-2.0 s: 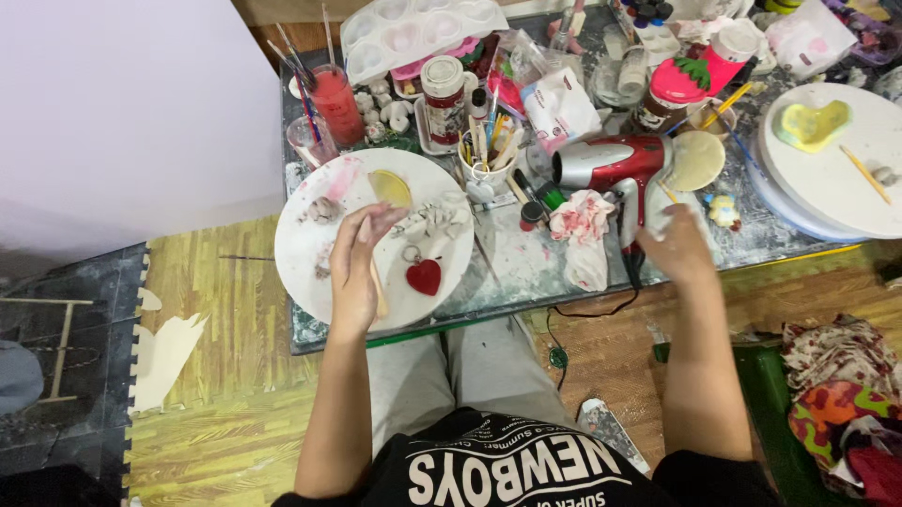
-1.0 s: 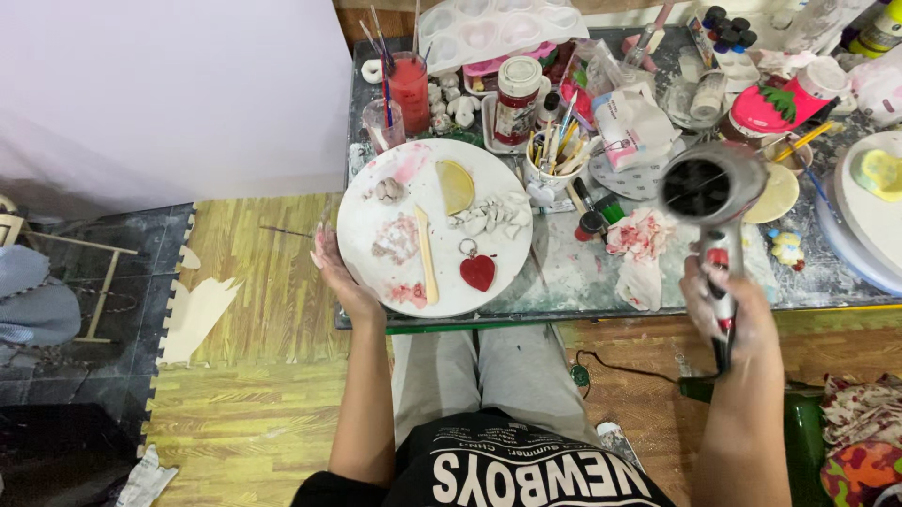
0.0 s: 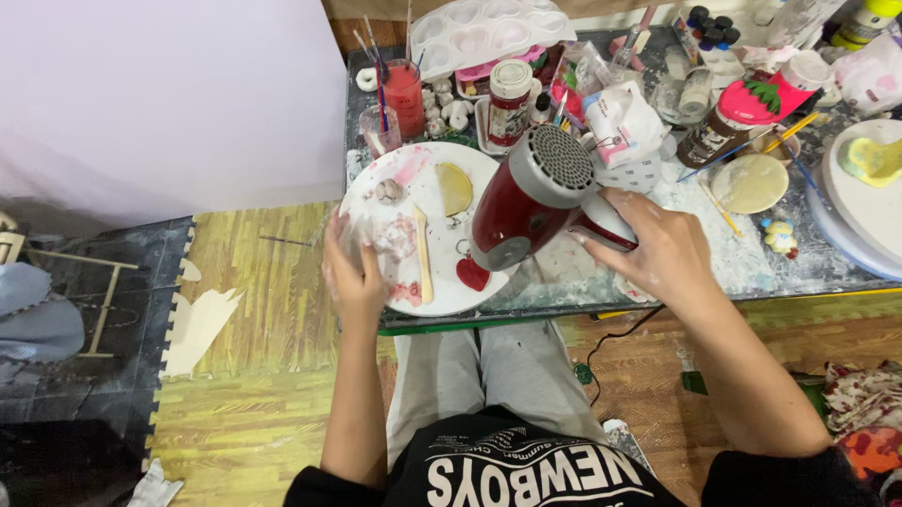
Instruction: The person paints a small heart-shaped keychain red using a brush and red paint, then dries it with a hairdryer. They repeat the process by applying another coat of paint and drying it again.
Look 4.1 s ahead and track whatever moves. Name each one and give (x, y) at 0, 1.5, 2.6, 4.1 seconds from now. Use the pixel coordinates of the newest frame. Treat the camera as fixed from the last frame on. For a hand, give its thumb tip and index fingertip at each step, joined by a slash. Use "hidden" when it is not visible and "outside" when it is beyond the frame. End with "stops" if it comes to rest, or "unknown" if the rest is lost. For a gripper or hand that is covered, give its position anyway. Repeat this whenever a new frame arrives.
red and silver hair dryer: (536, 200) (487, 232) (499, 220) (499, 226)
left hand: (364, 246)/(341, 214) (507, 282)/(444, 208) (521, 269)/(464, 191) (339, 242)/(332, 219)
right hand: (586, 239)/(609, 195) (551, 268)/(549, 215) (562, 265)/(563, 213) (560, 258)/(557, 206)

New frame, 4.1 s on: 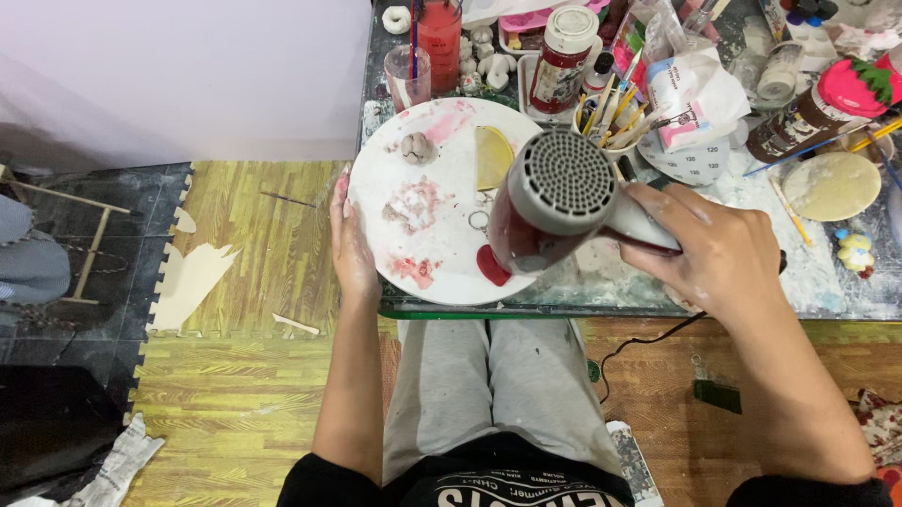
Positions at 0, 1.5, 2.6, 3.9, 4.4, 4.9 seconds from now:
red and silver hair dryer: (557, 204) (559, 209) (574, 169) (538, 193) (560, 179) (556, 198)
left hand: (351, 203)/(344, 175) (325, 183)/(313, 143) (581, 156)/(611, 89) (371, 225)/(350, 192) stops
right hand: (618, 250)/(629, 186) (622, 261)/(637, 190) (635, 230)/(652, 163) (609, 244)/(613, 177) (621, 230)/(640, 168) (624, 247)/(633, 180)

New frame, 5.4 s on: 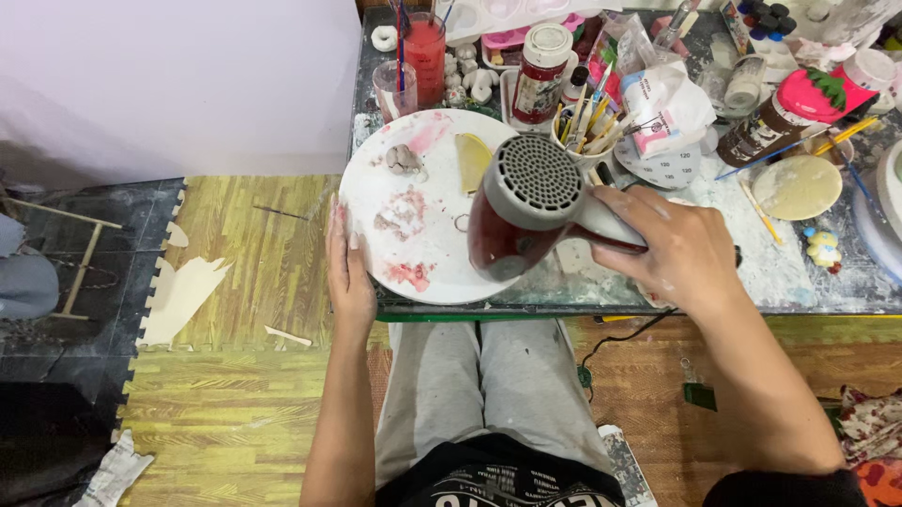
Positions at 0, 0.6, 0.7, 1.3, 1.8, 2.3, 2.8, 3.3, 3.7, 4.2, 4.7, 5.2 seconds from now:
red and silver hair dryer: (528, 206) (502, 204) (505, 207) (542, 221) (577, 221) (527, 208) (533, 219) (460, 217) (450, 229) (813, 168) (732, 178) (723, 185)
red heart keychain: (487, 266) (487, 266) (487, 266) (487, 266) (487, 266) (487, 266) (487, 266) (487, 266) (487, 266) (487, 266) (456, 268) (463, 271)
left hand: (354, 238)/(343, 206) (358, 242)/(342, 207) (358, 241)/(340, 206) (353, 238)/(342, 205) (352, 241)/(339, 208) (347, 244)/(339, 214) (386, 286)/(350, 259) (339, 239)/(339, 212) (334, 243)/(338, 211) (445, 296)/(408, 248) (467, 290)/(436, 246) (477, 284)/(426, 242)
right hand: (594, 250)/(599, 187) (575, 247)/(571, 184) (583, 251)/(578, 188) (609, 266)/(633, 213) (623, 272)/(655, 243) (599, 249)/(621, 201) (607, 256)/(630, 204) (549, 250)/(552, 187) (548, 253)/(539, 183) (754, 234)/(772, 228) (706, 232)/(745, 229) (727, 245)/(763, 232)

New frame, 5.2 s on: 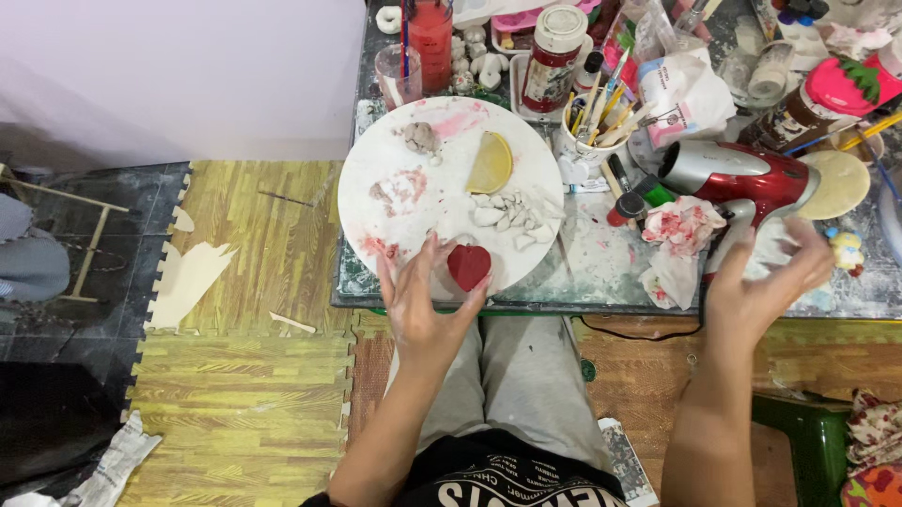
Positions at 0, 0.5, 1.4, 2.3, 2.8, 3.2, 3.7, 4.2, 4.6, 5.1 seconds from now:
red heart keychain: (468, 266) (511, 270) (496, 257) (457, 228) (460, 273) (464, 276) (475, 273) (471, 263) (463, 266) (463, 266)
small red paint jar: (622, 213) (622, 213) (622, 213) (622, 213) (622, 213) (622, 213) (622, 213) (631, 212) (572, 298) (518, 313)
black paint jar cap: (630, 204) (630, 204) (630, 204) (630, 204) (630, 204) (630, 204) (630, 204) (641, 204) (605, 292) (541, 325)
left hand: (482, 280)/(429, 236) (524, 286)/(452, 263) (518, 272)/(480, 230) (480, 238)/(443, 201) (483, 281)/(447, 247) (488, 285)/(449, 251) (495, 291)/(462, 242) (497, 281)/(461, 230) (577, 319)/(556, 283) (501, 278)/(519, 313)
right hand: (743, 242)/(781, 229) (577, 269)/(549, 238) (552, 271)/(538, 235) (512, 283)/(538, 232) (553, 257)/(577, 235) (633, 235)/(651, 212) (672, 120)/(691, 99) (624, 218)/(646, 194) (592, 285)/(601, 281) (510, 334)/(544, 300)

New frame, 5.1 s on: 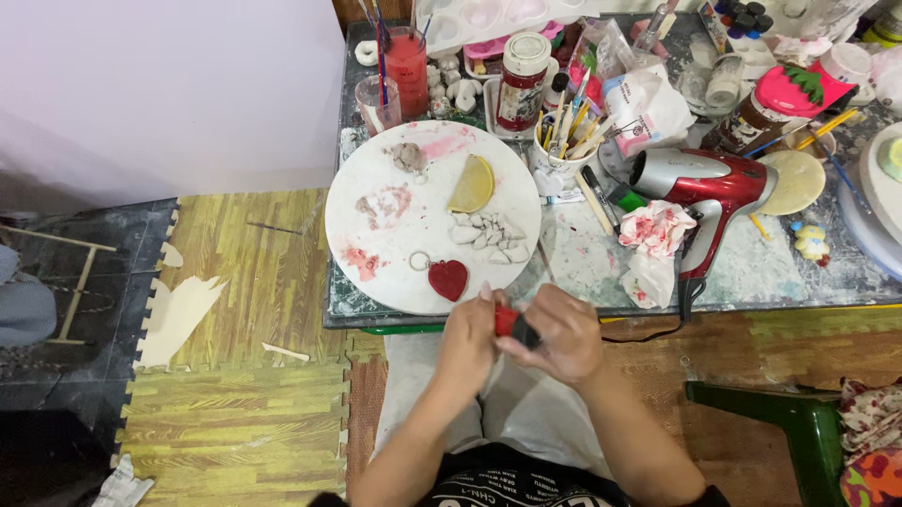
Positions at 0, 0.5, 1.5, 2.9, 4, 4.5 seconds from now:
small red paint jar: (505, 321) (485, 303) (486, 311) (381, 297) (379, 298) (368, 275)
black paint jar cap: (526, 331) (507, 304) (515, 313) (583, 260) stops
thin brown paintbrush: (545, 262) (545, 262) (545, 262) (660, 219) (686, 235) (450, 14)
left hand: (485, 287)/(506, 321) (462, 278)/(463, 303) (452, 286)/(457, 314) (346, 278)/(383, 300) (343, 284)/(379, 304) (326, 263)/(364, 268)
right hand: (497, 341)/(526, 306) (496, 344)/(510, 279) (511, 334)/(519, 305) (726, 269)/(721, 266) (761, 257)/(756, 261) (497, 5)/outside

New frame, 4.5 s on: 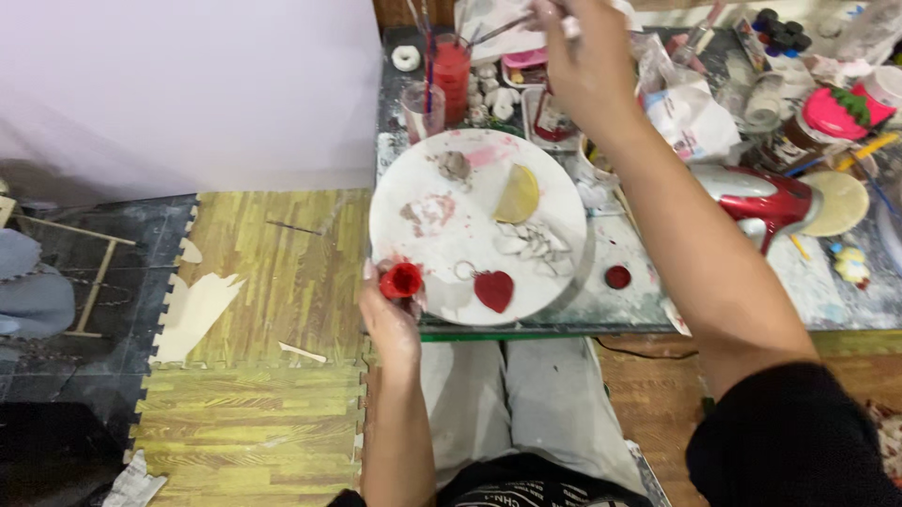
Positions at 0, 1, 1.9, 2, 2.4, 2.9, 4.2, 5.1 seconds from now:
small red paint jar: (400, 280) (400, 271) (410, 284) (412, 283) (412, 284) (409, 289) (567, 308) (612, 287)
blue paintbrush: (428, 77) (427, 31) (426, 31) (427, 31) (422, 42) (467, 36) (735, 292) (746, 287)
crumpled paint-stained tissue: (710, 268) (710, 268) (710, 268) (710, 268) (710, 268) (710, 268) (710, 268) (683, 253)
left hand: (363, 267)/(400, 274) (364, 253)/(401, 270) (374, 265)/(409, 284) (375, 265)/(409, 283) (377, 266)/(409, 281) (374, 278)/(404, 280) (544, 294)/(592, 304) (594, 282)/(622, 271)
right hand: (555, 20)/(552, 13) outside (422, 7)/(438, 12) (429, 2)/(435, 4) (420, 15)/(442, 15) outside/(488, 1) (749, 292)/(735, 292) (792, 278)/(775, 289)

